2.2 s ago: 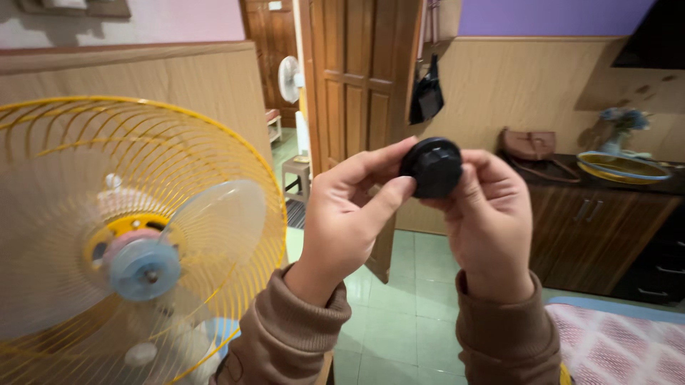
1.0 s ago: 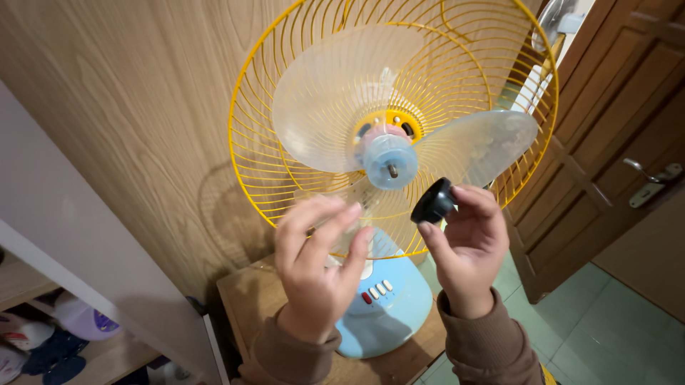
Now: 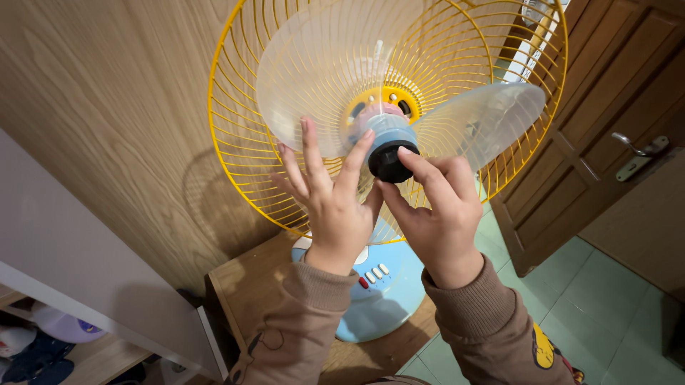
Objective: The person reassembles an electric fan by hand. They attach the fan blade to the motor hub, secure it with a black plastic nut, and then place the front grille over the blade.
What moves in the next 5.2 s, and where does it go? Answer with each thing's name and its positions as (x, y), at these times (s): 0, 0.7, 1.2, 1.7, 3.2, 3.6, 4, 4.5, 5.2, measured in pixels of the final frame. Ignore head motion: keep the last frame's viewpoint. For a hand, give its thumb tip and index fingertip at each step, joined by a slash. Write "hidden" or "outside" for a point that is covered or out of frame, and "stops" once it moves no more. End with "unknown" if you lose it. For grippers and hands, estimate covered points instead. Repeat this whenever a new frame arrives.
left hand: (387, 179)/(373, 138) (391, 177)/(371, 141) (387, 184)/(371, 140) (389, 180)/(369, 142) (390, 182)/(367, 142) (389, 188)/(368, 142) (392, 183)/(369, 141) (385, 193)/(365, 153) (379, 208)/(364, 163)
right hand: (385, 182)/(406, 152) (369, 166)/(422, 185) (395, 152)/(419, 172) (375, 166)/(409, 151) (379, 183)/(396, 154) (386, 187)/(394, 155) (397, 188)/(383, 161) (387, 185)/(392, 152) (388, 184)/(408, 147)

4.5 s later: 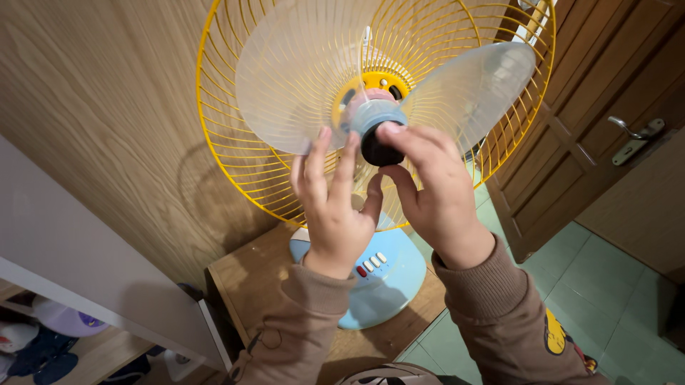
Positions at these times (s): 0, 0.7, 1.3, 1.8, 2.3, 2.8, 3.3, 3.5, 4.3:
left hand: (382, 176)/(360, 135) (376, 191)/(360, 145) (390, 189)/(368, 143) (391, 189)/(365, 149) (392, 192)/(376, 129) (372, 188)/(356, 142) (381, 199)/(363, 144) (381, 202)/(363, 152) (408, 202)/(366, 129)
right hand: (383, 168)/(388, 132) (384, 167)/(404, 128) (398, 150)/(392, 117) (407, 189)/(411, 154) (420, 170)/(397, 123) (389, 185)/(404, 145) (404, 172)/(397, 135) (385, 173)/(391, 129) (376, 182)/(398, 143)

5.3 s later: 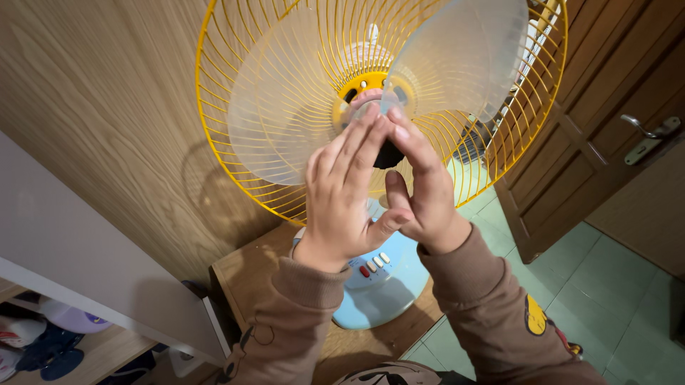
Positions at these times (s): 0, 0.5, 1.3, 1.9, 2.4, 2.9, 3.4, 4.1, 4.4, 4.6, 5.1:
black plastic nut: (385, 148) (385, 146) (379, 146) (380, 144) (379, 146) (378, 145) (380, 145) (369, 146) (383, 143) (384, 142) (372, 143)
left hand: (410, 212)/(377, 119) (379, 225)/(361, 140) (385, 220)/(357, 130) (395, 212)/(359, 126) (385, 211)/(348, 123) (407, 219)/(370, 123) (388, 212)/(363, 139) (389, 241)/(373, 177) (390, 214)/(372, 141) (398, 216)/(376, 134) (383, 236)/(362, 163)
right hand: (397, 173)/(398, 131) (387, 217)/(416, 168) (364, 187)/(403, 142) (377, 161)/(381, 133) (372, 177)/(403, 137) (373, 165)/(377, 134) (419, 185)/(422, 143) (394, 172)/(373, 141) (391, 207)/(429, 157) (375, 219)/(411, 167) (388, 186)/(397, 131)

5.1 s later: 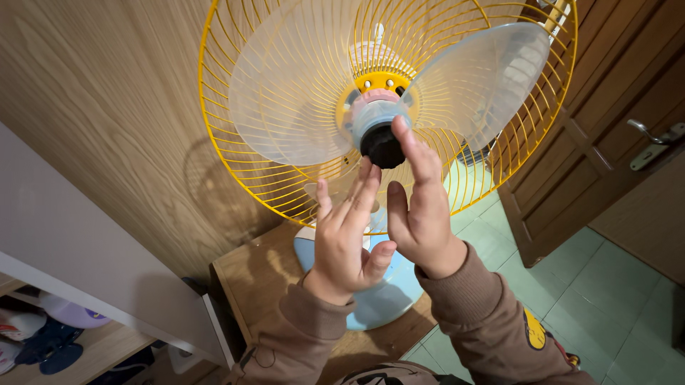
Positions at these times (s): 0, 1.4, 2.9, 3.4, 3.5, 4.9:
left hand: (392, 240)/(372, 165) (395, 213)/(381, 142) (395, 226)/(374, 167) (389, 205)/(369, 144) (385, 210)/(365, 156) (389, 221)/(374, 168)
right hand: (397, 189)/(409, 134) (375, 219)/(412, 171) (404, 190)/(405, 126) (388, 201)/(409, 150) (398, 194)/(404, 140) (394, 194)/(423, 143)

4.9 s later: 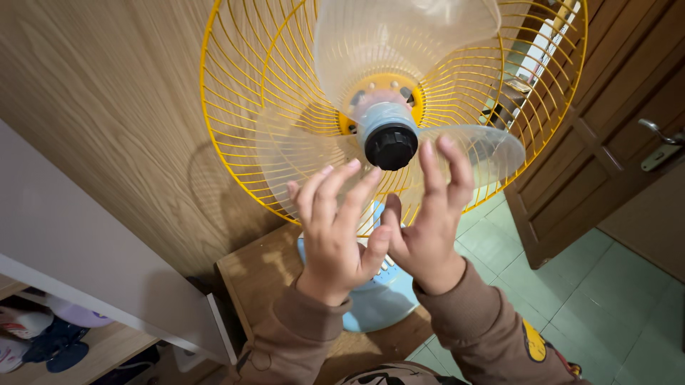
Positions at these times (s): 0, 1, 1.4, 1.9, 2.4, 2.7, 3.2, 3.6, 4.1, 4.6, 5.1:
left hand: (390, 223)/(375, 169) (389, 205)/(371, 146) (385, 213)/(372, 160) (389, 216)/(376, 167) (391, 216)/(375, 161) (387, 210)/(369, 152) (382, 213)/(363, 157) (394, 212)/(360, 140) (392, 209)/(362, 138) (400, 213)/(367, 143) (409, 203)/(375, 121)
right hand: (395, 194)/(425, 144) (380, 207)/(422, 171) (384, 206)/(426, 169) (385, 199)/(415, 166) (381, 202)/(409, 171) (381, 206)/(422, 176) (380, 185)/(420, 148) (382, 165)/(433, 125) (383, 170)/(422, 130) (395, 171)/(387, 132) (393, 166)/(396, 125)

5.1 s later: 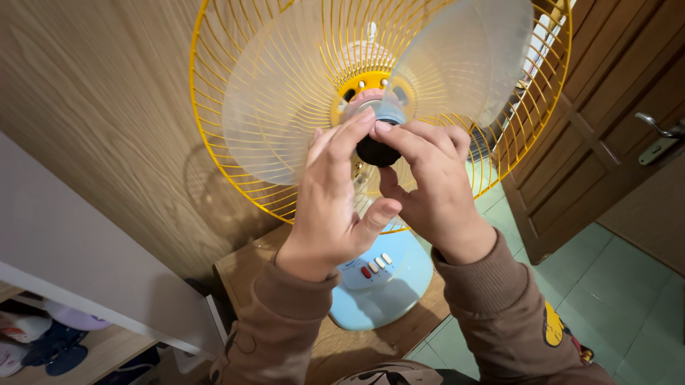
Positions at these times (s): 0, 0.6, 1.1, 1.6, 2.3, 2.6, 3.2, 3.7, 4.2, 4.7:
translucent fan blade with blue hub: (375, 121) (370, 124) (363, 126) (360, 128) (358, 131) (360, 130) (366, 128) stops
left hand: (397, 205)/(363, 123) (375, 235)/(335, 170) (370, 221)/(333, 151) (373, 215)/(334, 147) (375, 216)/(335, 145) (376, 218)/(337, 147) (383, 221)/(343, 148) (387, 224)/(347, 151) stops
right hand: (384, 167)/(383, 126) (365, 172)/(400, 138) (367, 181)/(374, 136) (373, 167)/(375, 140) (378, 170)/(368, 129) (368, 171)/(395, 138) (368, 174)/(396, 139) (375, 177)/(398, 142) (379, 178)/(384, 140) (388, 172)/(377, 141)

